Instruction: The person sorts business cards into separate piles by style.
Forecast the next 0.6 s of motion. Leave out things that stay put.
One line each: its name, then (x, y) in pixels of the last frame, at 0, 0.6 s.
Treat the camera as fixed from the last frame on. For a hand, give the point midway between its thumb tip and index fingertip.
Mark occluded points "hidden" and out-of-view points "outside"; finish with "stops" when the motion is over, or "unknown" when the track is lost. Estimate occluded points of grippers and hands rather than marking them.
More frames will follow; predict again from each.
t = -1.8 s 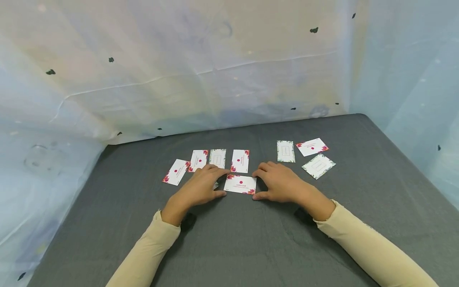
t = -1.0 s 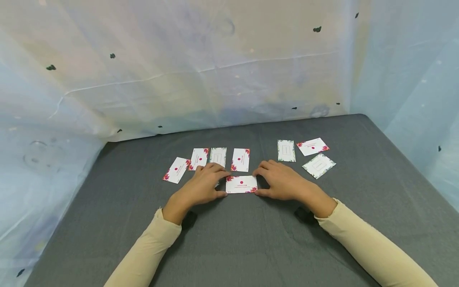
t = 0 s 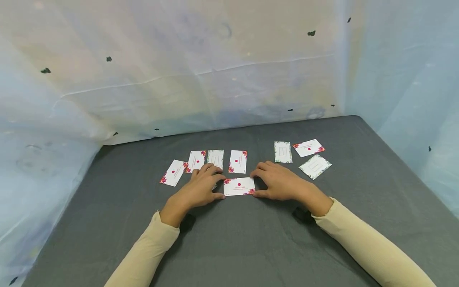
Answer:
right hand: (250, 187) (247, 158)

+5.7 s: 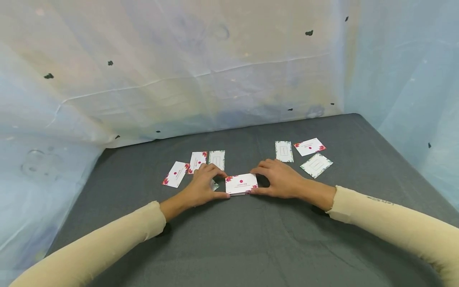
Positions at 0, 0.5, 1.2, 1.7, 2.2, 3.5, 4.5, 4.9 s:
left hand: (226, 188) (226, 189) (227, 189) (227, 189) (227, 188) (227, 188) (175, 175) (166, 180)
right hand: (248, 184) (248, 186) (247, 187) (247, 188) (247, 187) (247, 185) (202, 166) (184, 163)

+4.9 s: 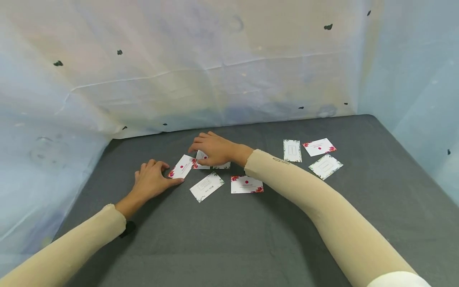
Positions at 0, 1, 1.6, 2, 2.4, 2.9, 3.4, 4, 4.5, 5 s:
white business card with red flowers: (182, 167) (184, 166) (187, 164) (196, 165) (209, 165) (226, 169) (239, 172) (249, 183) stops
left hand: (172, 175) (172, 176) (174, 171) (183, 172) (195, 170) (211, 172) (225, 177) (235, 188) stops
right hand: (190, 158) (185, 159) (189, 159) (199, 161) (213, 164) (231, 169) (245, 173) (255, 185) stops

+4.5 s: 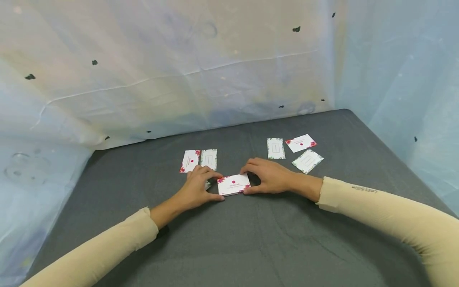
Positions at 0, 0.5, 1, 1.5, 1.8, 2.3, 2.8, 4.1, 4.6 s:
left hand: (221, 189) (220, 189) (220, 189) (220, 189) (219, 189) (219, 189) (219, 189) (202, 171) (184, 164)
right hand: (239, 184) (239, 185) (239, 185) (240, 185) (240, 185) (239, 185) (239, 185) (234, 170) (208, 153)

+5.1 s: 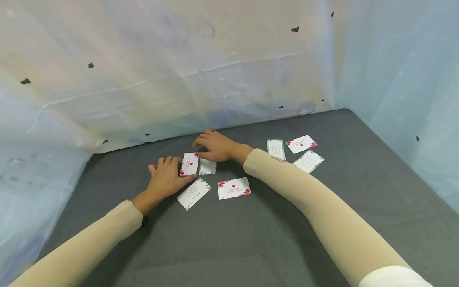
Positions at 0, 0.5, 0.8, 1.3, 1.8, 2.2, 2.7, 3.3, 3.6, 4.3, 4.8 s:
white business card with red flowers: (190, 163) (190, 164) (190, 164) (190, 163) (190, 160) (191, 160) (191, 156) (190, 154) (193, 155) (208, 164) (218, 171)
left hand: (184, 168) (186, 167) (186, 167) (186, 168) (183, 163) (183, 162) (179, 160) (178, 161) (181, 161) (195, 169) (204, 177)
right hand: (192, 152) (195, 150) (194, 152) (192, 152) (193, 152) (194, 154) (197, 151) (195, 150) (198, 153) (216, 162) (226, 171)

